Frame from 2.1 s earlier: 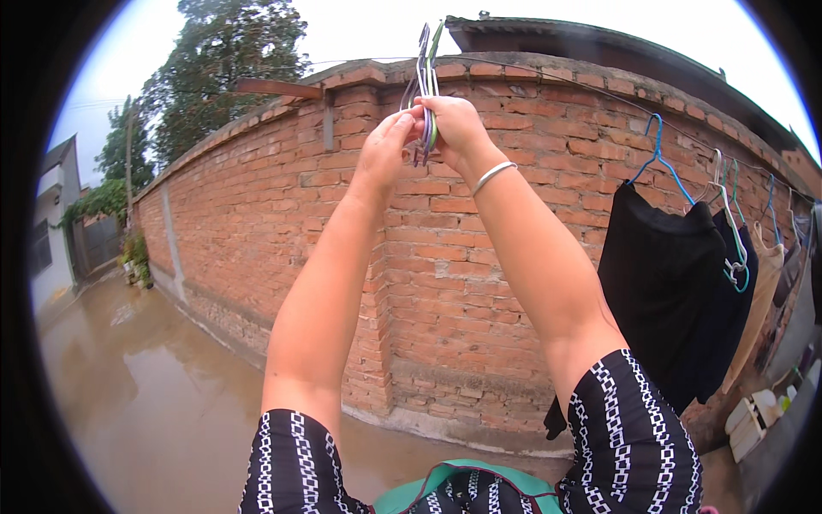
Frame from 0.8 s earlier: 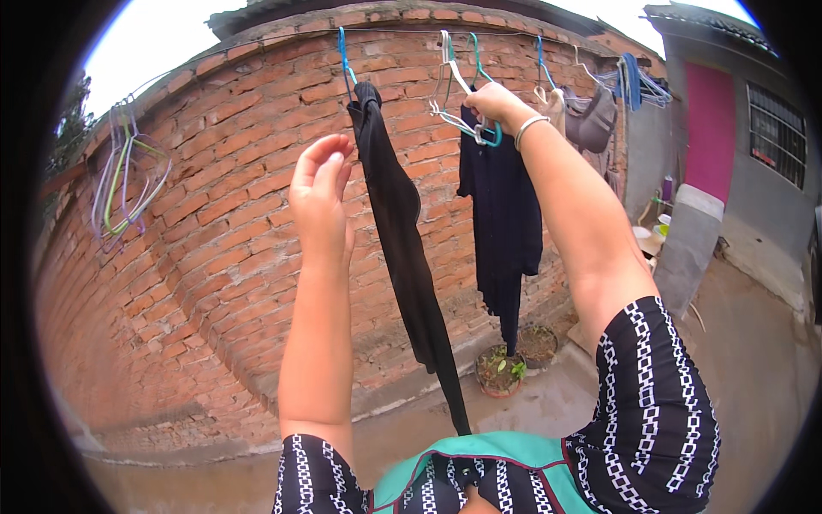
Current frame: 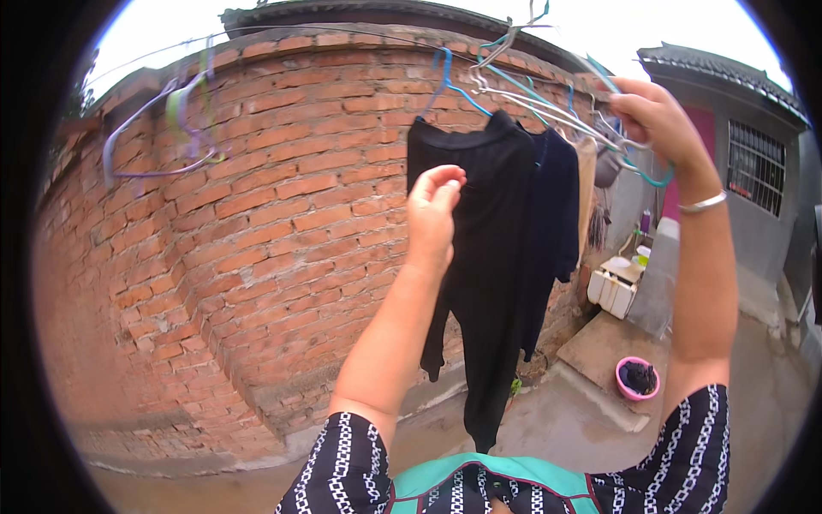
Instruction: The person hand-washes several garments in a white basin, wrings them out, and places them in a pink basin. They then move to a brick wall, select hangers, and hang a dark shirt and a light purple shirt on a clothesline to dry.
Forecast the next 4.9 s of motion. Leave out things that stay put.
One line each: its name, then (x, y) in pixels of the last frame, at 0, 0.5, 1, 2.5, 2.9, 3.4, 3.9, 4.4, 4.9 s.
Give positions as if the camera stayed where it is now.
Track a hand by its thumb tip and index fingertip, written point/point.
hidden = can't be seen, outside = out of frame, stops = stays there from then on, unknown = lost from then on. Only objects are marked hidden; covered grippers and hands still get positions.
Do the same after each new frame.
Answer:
bunch of white and teal hangers: (565, 103) (341, 57) (329, 124) hidden hidden hidden hidden hidden hidden
navy zip-up jacket: (636, 377) (636, 377) (636, 377) (636, 377) (636, 377) (636, 377) (636, 377) (630, 373) (643, 353)
left hand: (452, 180)/(454, 168) (318, 210)/(319, 195) (331, 288)/(334, 277) (641, 405)/(641, 405) (635, 392)/(635, 394) (625, 384)/(622, 385) (615, 402)/(613, 404) (615, 396)/(613, 398) (629, 371)/(624, 379)
right hand: (615, 95)/(597, 88) (398, 36)/(394, 46) (349, 106)/(343, 121) (657, 428)/(653, 427) (656, 425)/(654, 424) (641, 404)/(638, 405) (619, 407)/(615, 402) (614, 395)/(619, 391) (646, 376)/(645, 375)

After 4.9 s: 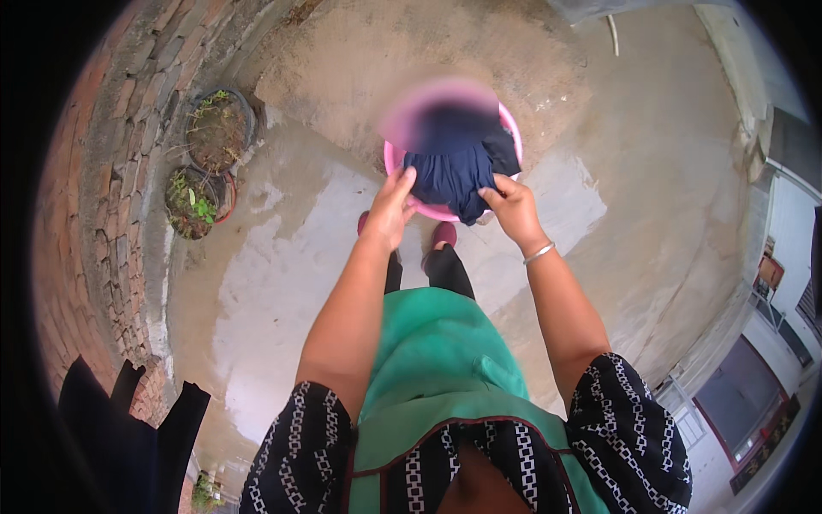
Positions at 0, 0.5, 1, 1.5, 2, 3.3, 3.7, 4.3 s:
navy zip-up jacket: (456, 157) outside outside hidden outside outside hidden hidden
left hand: (415, 177)/(412, 172) (522, 267)/(526, 189) (316, 248)/(379, 217) (274, 415)/(307, 363) (359, 483)/(381, 445) (304, 470)/(297, 446) (246, 501)/(218, 448) outside
right hand: (481, 195)/(479, 183) (600, 204)/(597, 103) (405, 457)/(393, 469) unknown

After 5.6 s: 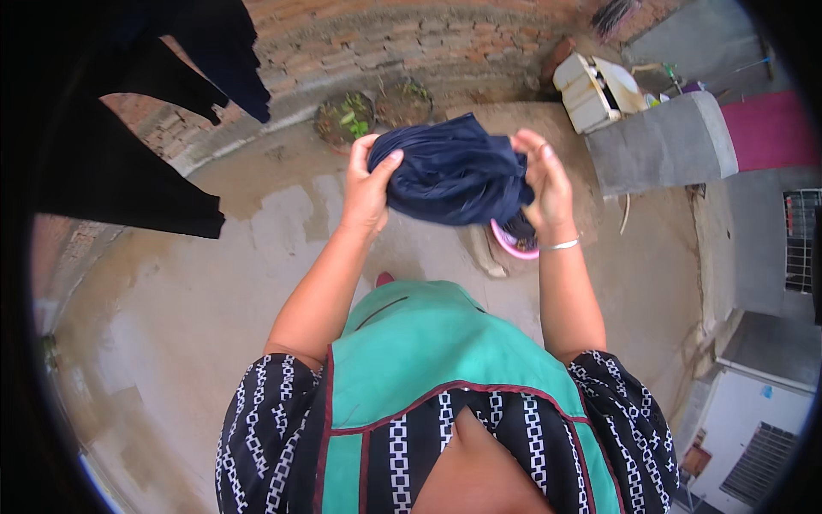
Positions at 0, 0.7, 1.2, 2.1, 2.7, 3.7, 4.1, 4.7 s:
navy zip-up jacket: (452, 171) (347, 323) (170, 443) (143, 381) (87, 312) hidden hidden hidden
left hand: (400, 154)/(388, 140) (231, 298)/(232, 265) unknown
right hand: (527, 149)/(514, 134) (468, 185)/(459, 119) (294, 344)/(300, 320) (130, 396)/(125, 383) (122, 315)/(126, 293) unknown

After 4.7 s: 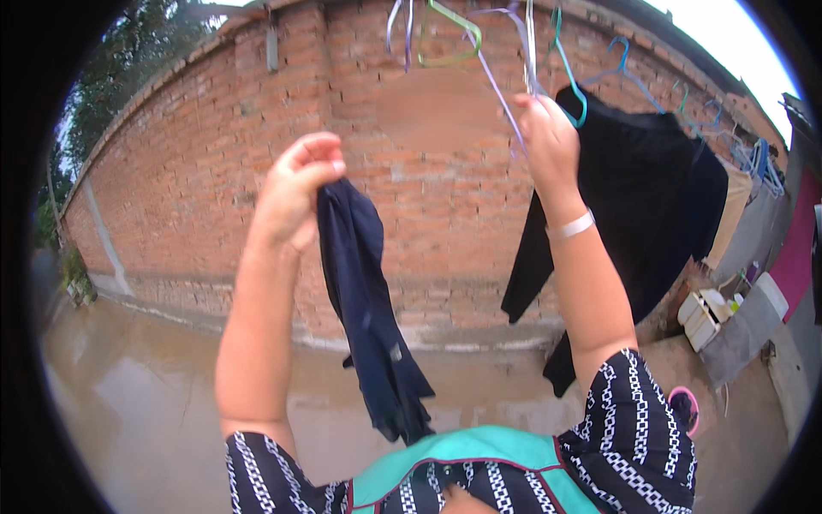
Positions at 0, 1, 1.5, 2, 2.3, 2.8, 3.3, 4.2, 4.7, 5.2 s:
purple hanger: (511, 71) (512, 346) (504, 319) (528, 320) (530, 330) (509, 330) (448, 291) (175, 309) (111, 181) (92, 110)
navy zip-up jacket: (369, 308) (392, 346) (440, 318) (453, 300) (449, 319) (454, 343) (360, 347) (218, 356) (117, 250) (95, 184)
left hand: (338, 164)/(334, 137) (372, 233)/(361, 226) (420, 235)/(417, 226) (442, 211)/(433, 205) (452, 242)/(443, 237) (457, 360)/(467, 342) (375, 268)/(366, 254) (141, 340)/(140, 334) (83, 198)/(83, 192) (83, 128)/(83, 125)
right hand: (531, 106)/(517, 105) (537, 346)/(521, 349) (520, 311)/(510, 314) (552, 321)/(545, 323) (549, 339)/(537, 340) (506, 311)/(494, 316) (476, 341)/(471, 336) (229, 227)/(232, 240) (132, 159)/(133, 152) (98, 102)/(102, 98)

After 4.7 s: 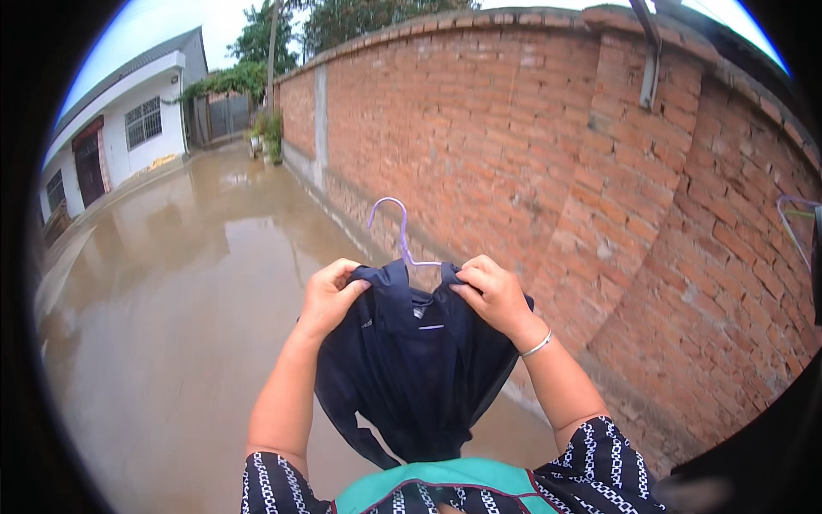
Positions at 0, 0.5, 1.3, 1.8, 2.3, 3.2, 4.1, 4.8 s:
purple hanger: (414, 267) (368, 95) (330, 26) (312, 66) hidden hidden hidden hidden
navy zip-up jacket: (414, 360) (367, 189) (387, 95) (378, 121) (375, 157) (398, 208) (375, 212) (372, 211)
left hand: (367, 282)/(366, 273) (343, 107)/(343, 102) (351, 21)/(353, 15) (357, 58)/(356, 52) (365, 154)/(364, 138) (381, 227)/(384, 228) (353, 234)/(355, 234) (353, 238)/(356, 239)
right hand: (460, 284)/(463, 276) (375, 101)/(382, 97) (347, 11)/(351, 4) (343, 42)/(348, 34) (339, 143)/(346, 130) (359, 246)/(362, 249) (355, 249)/(358, 253) (358, 253)/(360, 255)

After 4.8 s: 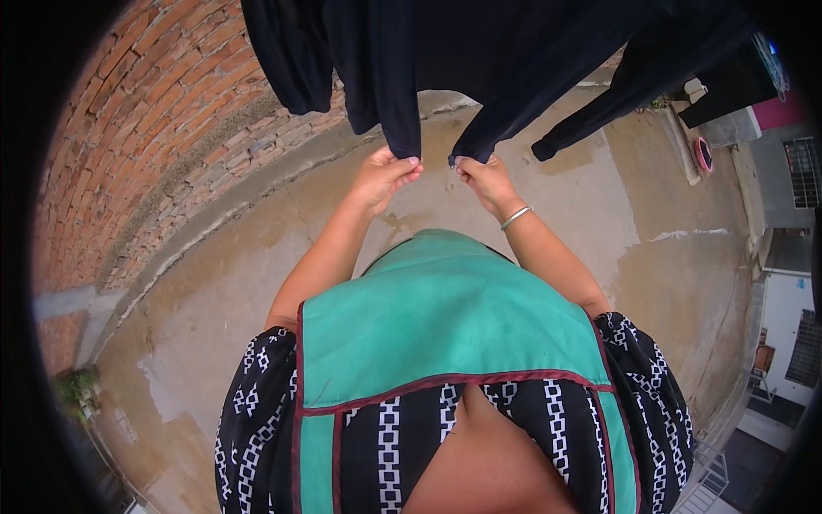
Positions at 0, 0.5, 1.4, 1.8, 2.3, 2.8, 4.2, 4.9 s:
navy zip-up jacket: (450, 58) (451, 60) (457, 53) outside hidden hidden hidden hidden
left hand: (415, 158)/(416, 152) (426, 153)/(427, 150) (432, 160)/(427, 162) (435, 157)/(416, 162) (436, 155)/(424, 152) (391, 148)/(392, 128) unknown
right hand: (456, 159)/(458, 158) (441, 164)/(440, 163) (453, 158)/(445, 159) (445, 154)/(435, 162) (468, 124)/(461, 125) unknown

